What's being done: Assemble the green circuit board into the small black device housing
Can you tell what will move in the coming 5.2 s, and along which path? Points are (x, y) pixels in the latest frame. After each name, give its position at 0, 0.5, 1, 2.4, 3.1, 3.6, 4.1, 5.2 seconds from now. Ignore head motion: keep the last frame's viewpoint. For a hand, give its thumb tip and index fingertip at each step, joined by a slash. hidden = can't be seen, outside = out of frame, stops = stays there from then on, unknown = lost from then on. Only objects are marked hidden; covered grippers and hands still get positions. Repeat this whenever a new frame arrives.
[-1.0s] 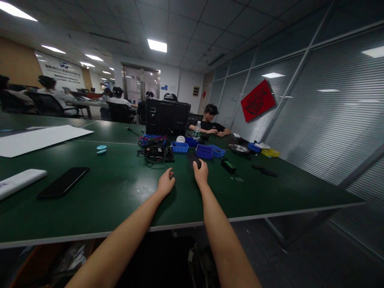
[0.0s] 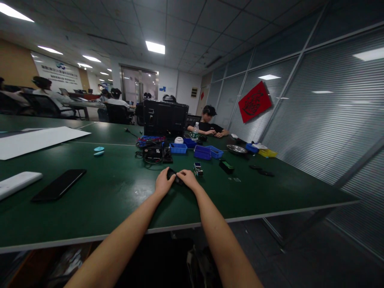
small black device housing: (175, 176) (177, 179) (178, 179) (178, 180) (180, 179) (179, 180) (179, 179) (193, 170)
green circuit board with display: (198, 169) (198, 167) (199, 168) (201, 168) (185, 163) (180, 171) (179, 175) (192, 167)
right hand: (178, 174)/(178, 176) (197, 165)/(200, 165) (201, 171)/(203, 171) (201, 169)/(207, 168) (191, 168)/(191, 163) (187, 175)/(184, 169) (185, 174)/(184, 170) (195, 170)/(197, 167)

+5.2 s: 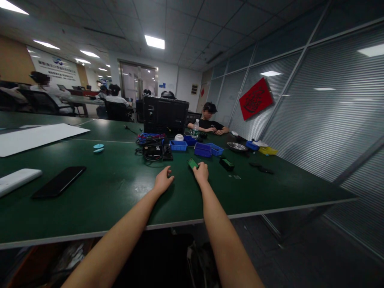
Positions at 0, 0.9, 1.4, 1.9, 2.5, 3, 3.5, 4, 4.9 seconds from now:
small black device housing: (193, 167) (181, 166) (181, 169) (167, 167) (129, 163) (104, 162) (139, 165) (173, 169) (205, 164)
left hand: (173, 177)/(170, 166) (173, 177)/(171, 167) (173, 173)/(170, 166) (167, 174)/(162, 164) (131, 168)/(120, 160) (107, 167)/(95, 163) (142, 170)/(136, 164) (175, 177)/(169, 165) (169, 178)/(168, 166)
right hand: (195, 167)/(198, 165) (178, 172)/(181, 167) (186, 168)/(183, 164) (177, 172)/(175, 171) (179, 172)/(177, 170) (179, 172)/(177, 170) (179, 171)/(177, 170) (180, 170)/(178, 169) (203, 169)/(209, 166)

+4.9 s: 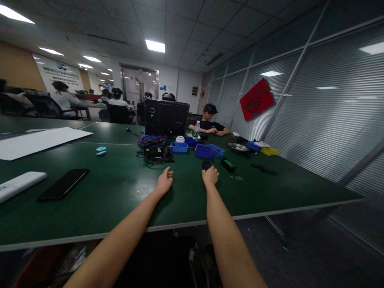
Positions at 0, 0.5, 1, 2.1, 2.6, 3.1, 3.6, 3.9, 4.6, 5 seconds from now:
small black device housing: (206, 166) (208, 166) (187, 168) (192, 167) (194, 166) (198, 167) (198, 168) (196, 167) stops
green circuit board with display: hidden hidden hidden (187, 170) (190, 167) (200, 166) (199, 166) (195, 166) hidden hidden
right hand: (205, 170)/(211, 167) (206, 171)/(213, 167) (187, 174)/(192, 165) (191, 167)/(198, 165) (193, 168)/(198, 167) (197, 167)/(204, 168) (197, 170)/(204, 169) (197, 172)/(201, 165) (200, 170)/(204, 165) (194, 169)/(196, 165)

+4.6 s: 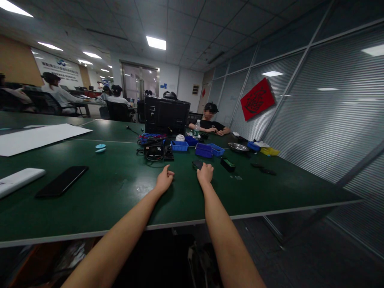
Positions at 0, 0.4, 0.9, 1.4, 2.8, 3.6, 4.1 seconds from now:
small black device housing: (197, 165) (197, 163) (201, 163) (193, 161) (182, 180) (180, 178) (178, 177)
green circuit board with display: hidden hidden hidden (210, 168) (201, 168) (201, 168) (189, 161)
left hand: (171, 176)/(169, 165) (172, 176)/(170, 165) (171, 175)/(169, 165) (171, 175)/(170, 165) (175, 173)/(177, 173) (176, 182)/(172, 167) (175, 181)/(173, 170)
right hand: (199, 169)/(203, 164) (194, 168)/(196, 164) (200, 167)/(206, 164) (201, 161)/(197, 160) (207, 167)/(204, 169) (202, 171)/(206, 167) (193, 165)/(192, 161)

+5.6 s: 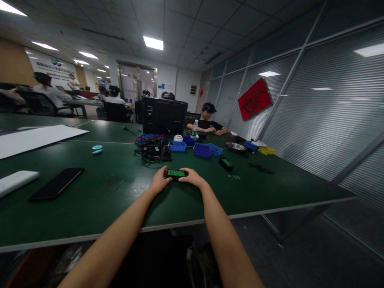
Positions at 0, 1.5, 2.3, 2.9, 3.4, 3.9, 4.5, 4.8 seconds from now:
small black device housing: (176, 176) (189, 169) (194, 167) (193, 165) (192, 169) (166, 167) (166, 168) (154, 171)
green circuit board with display: (176, 173) (187, 169) (191, 168) hidden hidden hidden hidden hidden
left hand: (171, 179)/(167, 166) (169, 177)/(168, 168) (169, 177)/(169, 169) (170, 178)/(169, 170) (170, 177)/(169, 169) (172, 174)/(163, 162) (169, 176)/(171, 167) (153, 179)/(157, 170)
right hand: (179, 180)/(178, 171) (190, 172)/(194, 168) (194, 170)/(198, 167) (191, 169)/(192, 164) (202, 165)/(201, 164) (178, 168)/(177, 168) (182, 168)/(181, 169) (185, 168)/(184, 168)

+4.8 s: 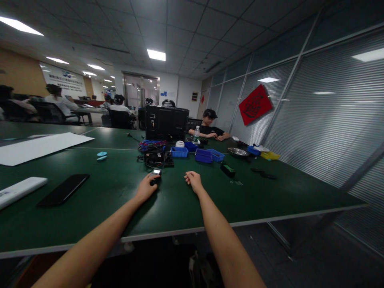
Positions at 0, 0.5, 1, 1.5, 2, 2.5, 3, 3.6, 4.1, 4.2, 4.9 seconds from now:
small black device housing: (156, 177) (106, 170) (141, 174) (170, 176) (177, 173) (203, 172) (203, 170) (206, 164) (177, 176) stops
left hand: (155, 185)/(159, 176) (113, 174)/(100, 165) unknown
right hand: (187, 173)/(186, 174) (186, 174)/(184, 175) (189, 173)/(187, 173) (186, 173)/(185, 172) (178, 179)/(182, 168) (206, 168)/(213, 171) (200, 174)/(206, 174) (209, 165)/(202, 167) (183, 176)/(180, 181) (187, 175)/(186, 179) (201, 172)/(205, 172)

